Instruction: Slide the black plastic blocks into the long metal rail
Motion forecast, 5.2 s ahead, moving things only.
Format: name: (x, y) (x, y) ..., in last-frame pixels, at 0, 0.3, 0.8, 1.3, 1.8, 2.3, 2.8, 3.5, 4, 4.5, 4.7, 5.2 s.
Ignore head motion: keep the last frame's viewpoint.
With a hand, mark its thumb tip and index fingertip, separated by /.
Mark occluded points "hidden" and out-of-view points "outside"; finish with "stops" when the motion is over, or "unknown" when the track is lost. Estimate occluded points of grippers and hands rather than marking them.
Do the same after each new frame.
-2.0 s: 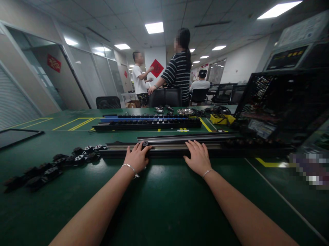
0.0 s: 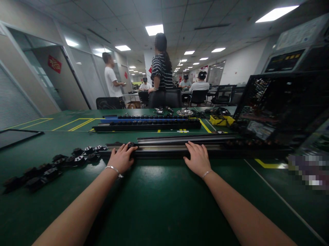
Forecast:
black plastic block with metal plate: (130, 145) (130, 145) (127, 145) (125, 144) (122, 144) (117, 145) (117, 144) (105, 146) (102, 146) (99, 145) (96, 145) (100, 144)

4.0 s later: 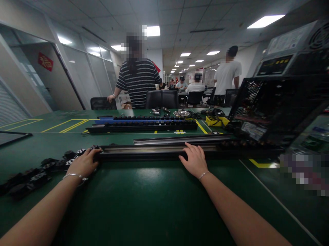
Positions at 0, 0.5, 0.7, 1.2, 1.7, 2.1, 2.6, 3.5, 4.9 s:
left hand: (97, 159)/(100, 149) (93, 158)/(97, 148) (91, 157)/(93, 148) (91, 153)/(98, 147) (112, 142)/(113, 135) (161, 155)/(161, 149) (160, 156)/(160, 151) stops
right hand: (181, 156)/(182, 152) (181, 156)/(183, 153) (181, 156)/(183, 153) (181, 156)/(183, 153) (181, 156)/(182, 153) (184, 152)/(185, 147) (207, 148)/(212, 140) stops

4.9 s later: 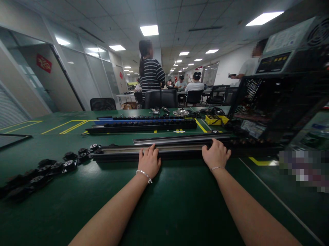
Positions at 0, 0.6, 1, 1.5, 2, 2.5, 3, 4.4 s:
black plastic block with metal plate: (210, 143) (205, 144) (203, 144) (201, 144) (199, 144) (196, 144) (195, 144) (188, 145)
right hand: (207, 147)/(213, 140) (203, 146)/(206, 140) (203, 146)/(204, 140) (201, 146)/(202, 140) (199, 146)/(199, 140) (196, 147)/(196, 143) (195, 148)/(194, 142) (188, 151)/(187, 142)

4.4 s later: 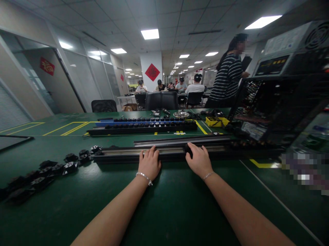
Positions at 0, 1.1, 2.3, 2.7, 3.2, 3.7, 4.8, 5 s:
black plastic block with metal plate: (188, 147) (185, 147) (181, 148) (180, 149) (177, 148) (176, 149) (172, 148) (172, 148)
left hand: (159, 160)/(159, 152) (159, 160)/(160, 151) (159, 161)/(160, 151) (159, 161)/(160, 151) (159, 161)/(160, 151) (159, 161)/(160, 150) (166, 167)/(174, 153) (168, 167)/(176, 150)
right hand: (189, 152)/(187, 144) (187, 155)/(185, 144) (186, 156)/(183, 147) (185, 157)/(182, 150) (183, 159)/(180, 153) (182, 159)/(180, 149) (179, 163)/(176, 150) (180, 163)/(176, 149)

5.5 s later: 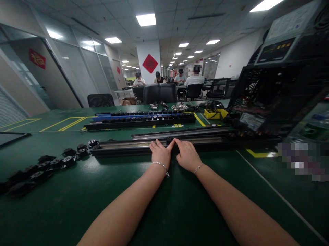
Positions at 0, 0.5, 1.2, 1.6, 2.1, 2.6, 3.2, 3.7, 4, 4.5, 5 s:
black plastic block with metal plate: (169, 141) (167, 141) (162, 141) (154, 141) (154, 141) (147, 141) (143, 141) (136, 142) (129, 142) (122, 143) (117, 143)
left hand: (168, 153)/(173, 139) (169, 152)/(172, 141) (166, 150)/(167, 142) (158, 150)/(159, 142) (157, 150)/(159, 142) (151, 150)/(152, 143) (145, 150)/(148, 143) (138, 150)/(141, 143) (131, 151)/(134, 144) (124, 151)/(127, 144) (119, 152)/(122, 144)

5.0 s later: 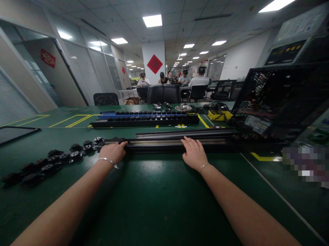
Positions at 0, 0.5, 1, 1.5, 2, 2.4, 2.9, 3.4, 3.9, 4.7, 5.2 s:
black plastic block with metal plate: (122, 141) (118, 141) (111, 142) (105, 142) (103, 143) (102, 143) (98, 144) (90, 146) (85, 142) stops
left hand: (123, 149)/(127, 142) (120, 149)/(124, 142) (113, 149)/(115, 143) (106, 149)/(109, 143) (105, 150)/(107, 143) (106, 151)/(107, 140) (104, 150)/(104, 140) (99, 151)/(95, 147) (94, 148)/(92, 146) (174, 145)/(172, 138) (177, 149)/(175, 140)

